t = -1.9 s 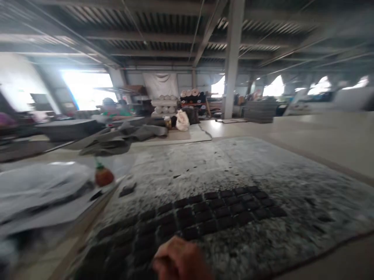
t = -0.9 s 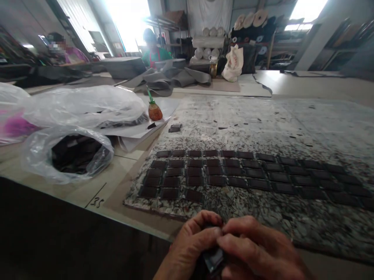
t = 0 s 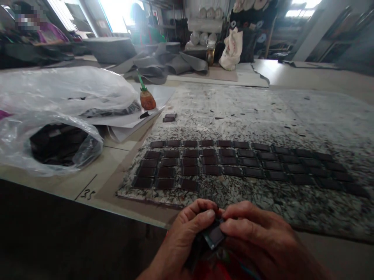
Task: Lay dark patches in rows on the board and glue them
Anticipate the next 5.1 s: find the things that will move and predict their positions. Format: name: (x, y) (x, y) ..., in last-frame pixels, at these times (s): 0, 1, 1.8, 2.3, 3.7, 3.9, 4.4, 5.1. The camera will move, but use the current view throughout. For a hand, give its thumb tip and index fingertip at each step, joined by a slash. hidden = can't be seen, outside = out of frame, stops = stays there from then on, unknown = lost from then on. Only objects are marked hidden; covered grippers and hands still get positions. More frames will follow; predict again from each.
stack of dark patches: (209, 241) (191, 230) hidden hidden (211, 225) (216, 233) (217, 244) (209, 217)
dark rectangular patch: (216, 234) (211, 183) stops
dark rectangular patch: hidden hidden hidden hidden (227, 209) (231, 216) (239, 226) (235, 182)
left hand: (217, 213)/(212, 211) (197, 209)/(198, 211) (191, 218)/(199, 219) (194, 212)/(199, 215) (222, 203)/(220, 195) (226, 208)/(222, 198) (230, 223)/(223, 208) (216, 195)/(211, 192)
right hand: (229, 236)/(222, 233) (221, 188)/(214, 187) (200, 188)/(191, 186) (219, 188)/(213, 183) (244, 215)/(236, 213) (246, 222)/(233, 216) (258, 229)/(248, 229) (246, 183)/(245, 185)

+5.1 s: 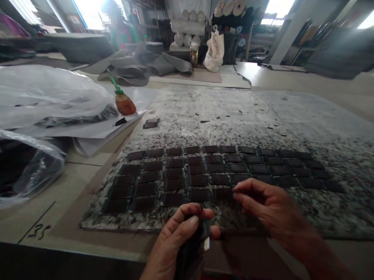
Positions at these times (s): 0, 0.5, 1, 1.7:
stack of dark patches: (194, 247) (192, 243) (190, 248) (218, 276)
left hand: (202, 217)/(197, 211) (200, 217)/(197, 211) (199, 216)/(198, 212) (226, 236)/(228, 236)
right hand: (235, 194)/(234, 196) (233, 192)/(231, 197) (234, 193)/(231, 195) (238, 268)/(230, 264)

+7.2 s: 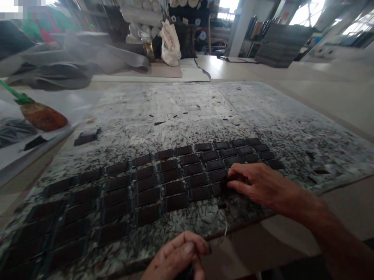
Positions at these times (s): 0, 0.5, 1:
thin dark hand tool: (242, 180) (247, 184) (257, 204)
right hand: (231, 183)/(233, 186) (238, 183)/(238, 187) (242, 204)/(239, 207)

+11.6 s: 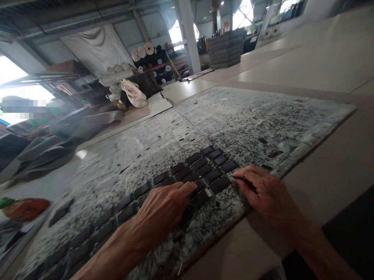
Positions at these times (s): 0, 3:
left hand: (183, 197)/(197, 191) outside

